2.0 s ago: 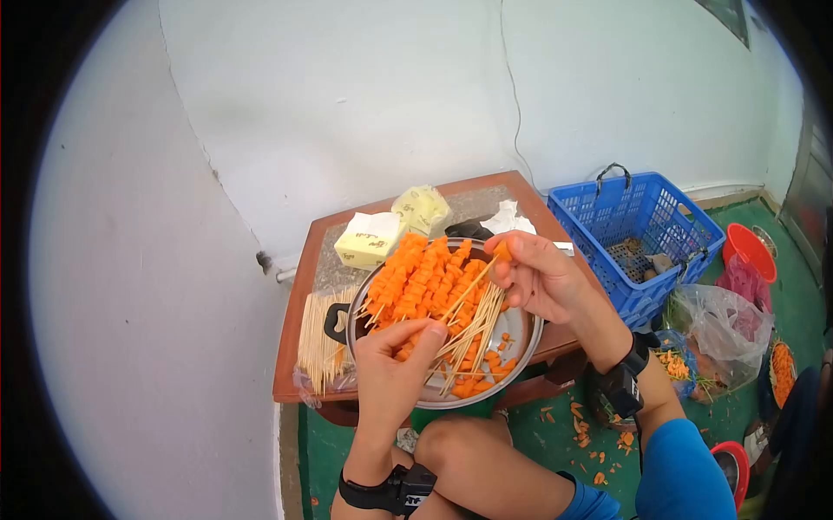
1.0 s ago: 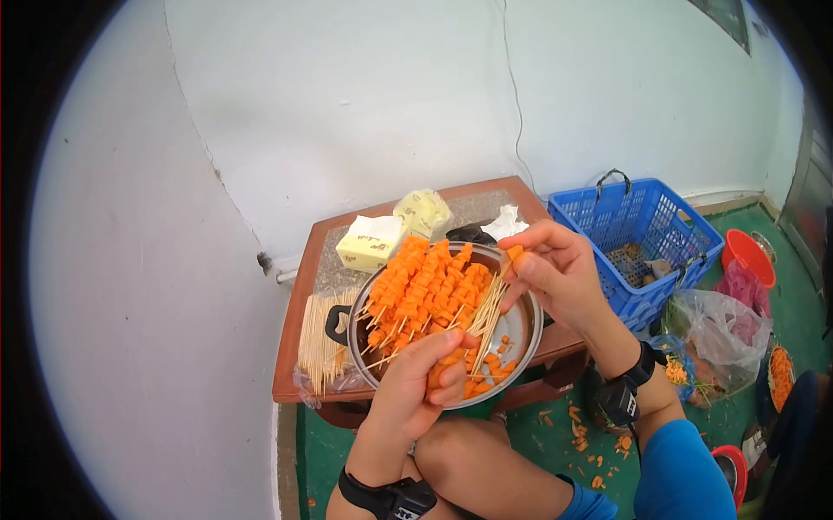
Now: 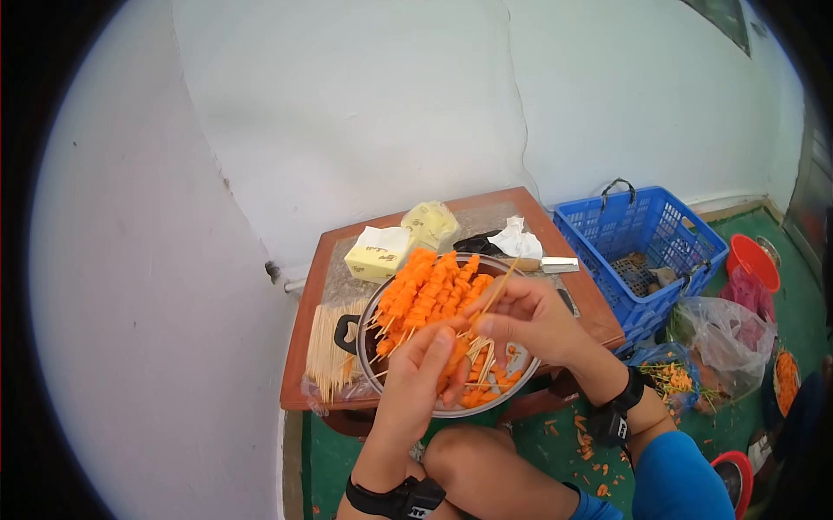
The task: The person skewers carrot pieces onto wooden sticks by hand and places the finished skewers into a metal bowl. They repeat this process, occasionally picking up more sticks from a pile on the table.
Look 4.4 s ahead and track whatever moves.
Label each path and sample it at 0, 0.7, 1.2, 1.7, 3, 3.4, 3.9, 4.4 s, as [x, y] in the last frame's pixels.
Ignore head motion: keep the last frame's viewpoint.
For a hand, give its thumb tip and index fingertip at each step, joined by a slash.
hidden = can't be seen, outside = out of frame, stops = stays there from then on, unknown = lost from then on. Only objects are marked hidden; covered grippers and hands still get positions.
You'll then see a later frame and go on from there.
wooden skewer with carrot pieces: [470, 330] [465, 322] [401, 305] [402, 306] [465, 325] [468, 327] [483, 340] [489, 341]
carrot piece: [474, 324] [465, 319] [400, 301] [402, 308] hidden hidden hidden hidden
carrot piece: hidden hidden hidden hidden [516, 249] [516, 252] [530, 272] [538, 273]
left hand: [452, 330]/[477, 339] [462, 334]/[461, 336] [400, 319]/[418, 302] [387, 314]/[416, 305] [459, 331]/[470, 332] [462, 333]/[473, 334] [471, 344]/[485, 351] [475, 345]/[468, 327]
right hand: [483, 323]/[474, 316] [475, 309]/[469, 305] [500, 369]/[506, 356] [500, 365]/[504, 352] [530, 241]/[498, 245] [533, 246]/[501, 250] [542, 277]/[525, 274] [545, 277]/[529, 273]

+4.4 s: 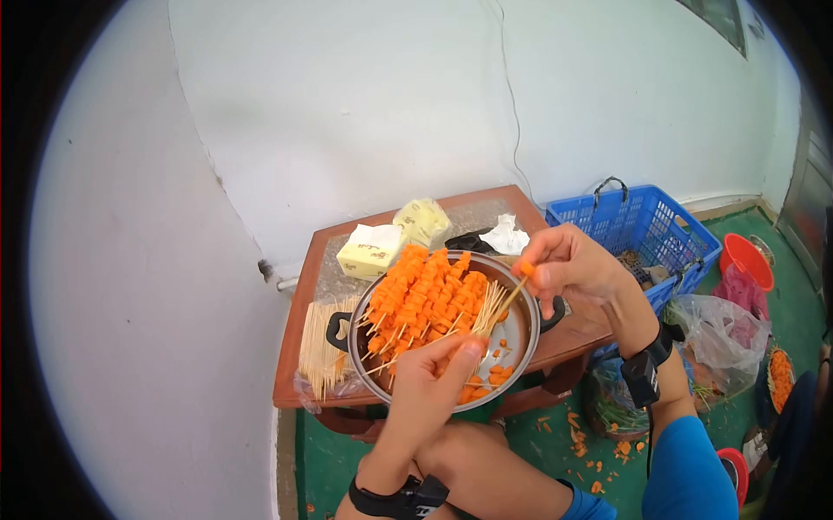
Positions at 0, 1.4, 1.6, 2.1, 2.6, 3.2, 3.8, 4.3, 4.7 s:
wooden skewer with carrot pieces: [479, 337] [448, 328] [410, 312] [384, 302] [436, 317] [460, 327] [460, 329] [466, 338] [466, 334]
carrot piece: [527, 269] [453, 319] [411, 303] [383, 302] [437, 315] [460, 327] [461, 328] [466, 336] [468, 333]
carrot piece: hidden hidden hidden hidden [485, 275] [508, 243] [510, 248] [520, 256] [527, 265]
left hand: [465, 341]/[458, 323] [450, 338]/[441, 326] [420, 326]/[434, 320] [370, 323]/[391, 305] [431, 329]/[440, 326] [450, 337]/[458, 343] [449, 338]/[461, 345] [447, 340]/[476, 360] [458, 347]/[451, 328]
right hand: [534, 273]/[519, 269] [466, 317]/[454, 315] [458, 316]/[452, 304] [498, 361]/[497, 357] [484, 285]/[468, 270] [523, 236]/[486, 241] [525, 241]/[489, 244] [533, 263]/[501, 251] [536, 273]/[512, 266]

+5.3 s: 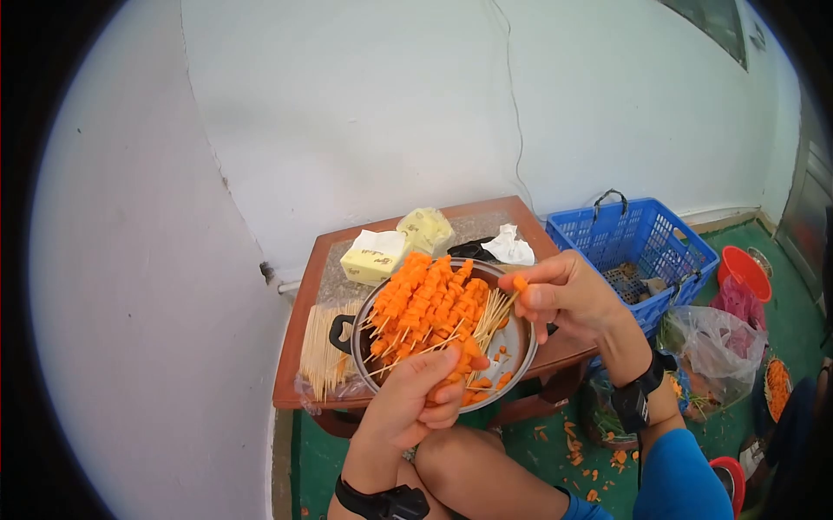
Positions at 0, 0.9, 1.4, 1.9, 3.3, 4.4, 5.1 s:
wooden skewer with carrot pieces: [469, 351] [463, 336] [417, 312] [416, 314] [466, 338] [483, 353] [479, 354]
carrot piece: [521, 283] [469, 329] [417, 303] [417, 308] [466, 337] [486, 351] [480, 351]
carrot piece: hidden hidden hidden hidden [510, 265] [526, 280] [523, 294]
left hand: [458, 348]/[463, 350] [460, 346]/[462, 342] [419, 330]/[416, 316] [408, 324]/[418, 316] [460, 340]/[470, 358] [475, 354]/[505, 364] [460, 359]/[463, 343]
right hand: [526, 294]/[503, 282] [486, 318]/[472, 324] [493, 383]/[493, 373] [489, 385]/[485, 379] [523, 257]/[489, 255] [539, 281]/[507, 264] [535, 297]/[499, 282]

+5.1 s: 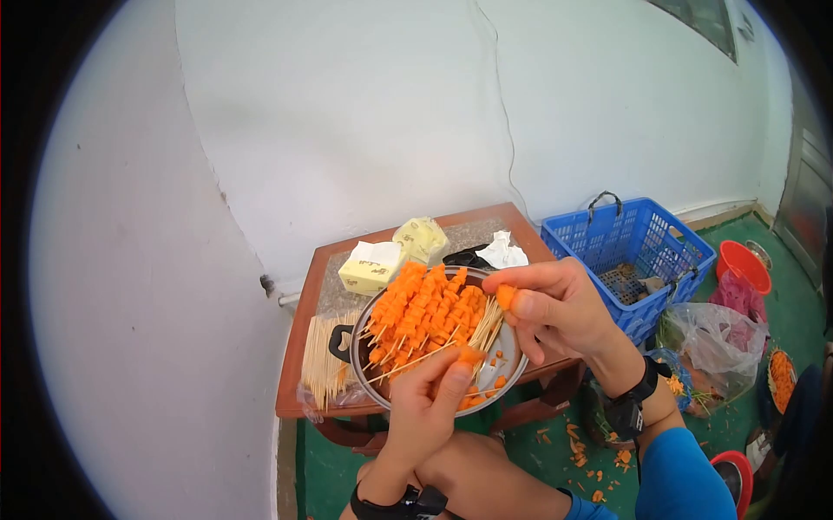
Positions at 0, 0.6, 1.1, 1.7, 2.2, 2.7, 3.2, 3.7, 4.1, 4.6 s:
wooden skewer with carrot pieces: [469, 356] [448, 347] [453, 355] [423, 354] [400, 337] [330, 341] [244, 278] [346, 290] [373, 292] [469, 327]
carrot piece: [506, 298] [451, 335] [461, 347] [502, 303] hidden hidden hidden hidden hidden hidden
left hand: [450, 361]/[454, 347] [448, 354]/[452, 345] [439, 354]/[464, 369] [397, 343]/[438, 366] [383, 333]/[417, 345] [309, 336]/[338, 316] [222, 263]/[258, 238] [319, 280]/[363, 272] [360, 275]/[388, 267] [470, 328]/[470, 330]
right hand: [518, 300]/[483, 287] [462, 338]/[437, 321] [471, 353]/[441, 326] [509, 314]/[495, 303] [648, 386]/[648, 386] [593, 314]/[596, 318] [481, 385]/[471, 384] [475, 385]/[478, 377] [477, 370]/[482, 366] [549, 268]/[523, 277]

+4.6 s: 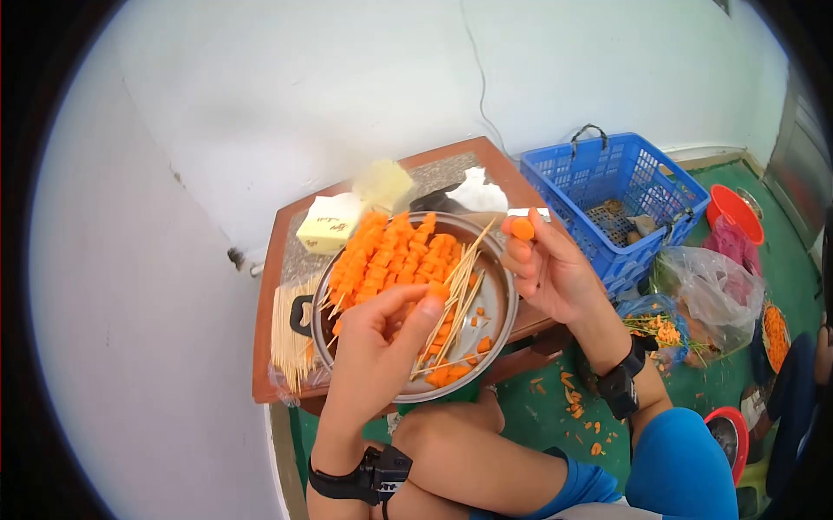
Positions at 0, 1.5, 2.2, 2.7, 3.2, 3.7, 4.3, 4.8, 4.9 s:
wooden skewer with carrot pieces: [433, 299] [435, 315] [425, 342] [426, 352] [440, 356] [448, 340] [375, 284] [366, 283] [366, 282]
carrot piece: [522, 229] [515, 216] [475, 220] [489, 235] [504, 248] [497, 257] [375, 254] [365, 261] [364, 260]
left hand: [433, 302]/[436, 300] [456, 318]/[452, 320] [404, 318]/[454, 351] [405, 319]/[460, 358] [424, 330]/[481, 366] [455, 330]/[474, 330] [375, 293]/[387, 274] [355, 293]/[381, 278] [353, 291]/[381, 278]
right hand: [534, 214]/[500, 227] [534, 208]/[495, 208] [489, 207]/[456, 221] [513, 223]/[464, 233] [525, 236]/[480, 245] [506, 253]/[479, 259] [470, 316]/[468, 307] [484, 351]/[481, 338] [474, 341]/[473, 328]

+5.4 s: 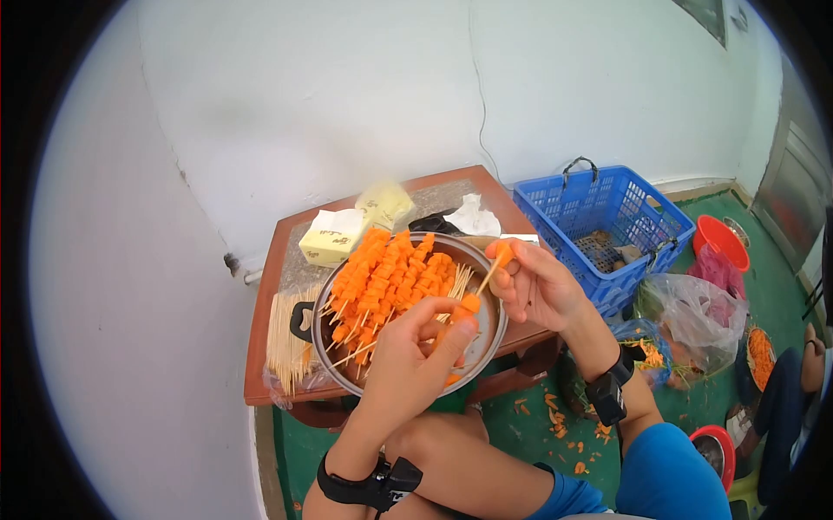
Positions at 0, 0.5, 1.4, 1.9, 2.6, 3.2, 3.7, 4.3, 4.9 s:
wooden skewer with carrot pieces: [456, 320] [462, 324] [465, 326] [458, 324] [472, 338] [381, 286] [355, 280] [382, 290] [419, 296]
carrot piece: [470, 303] [476, 311] [484, 316] [472, 314] [480, 323] hidden hidden hidden hidden
carrot piece: [502, 252] [522, 251] [539, 269] [518, 267] [487, 306] [379, 253] [353, 257] [381, 258] [425, 272]
left hand: [468, 319]/[466, 318] [469, 322]/[466, 329] [484, 330]/[463, 306] [469, 325]/[452, 305] [474, 332]/[491, 342] [387, 284]/[385, 274] [350, 282]/[377, 278] [374, 275]/[403, 271] [414, 290]/[429, 293]
right hand: [524, 240]/[487, 252] [540, 238]/[502, 253] [551, 273]/[525, 266] [529, 274]/[510, 267] [495, 309]/[474, 304] [438, 325]/[439, 318] [434, 359]/[435, 351] [440, 324]/[441, 316] [477, 243]/[455, 237]

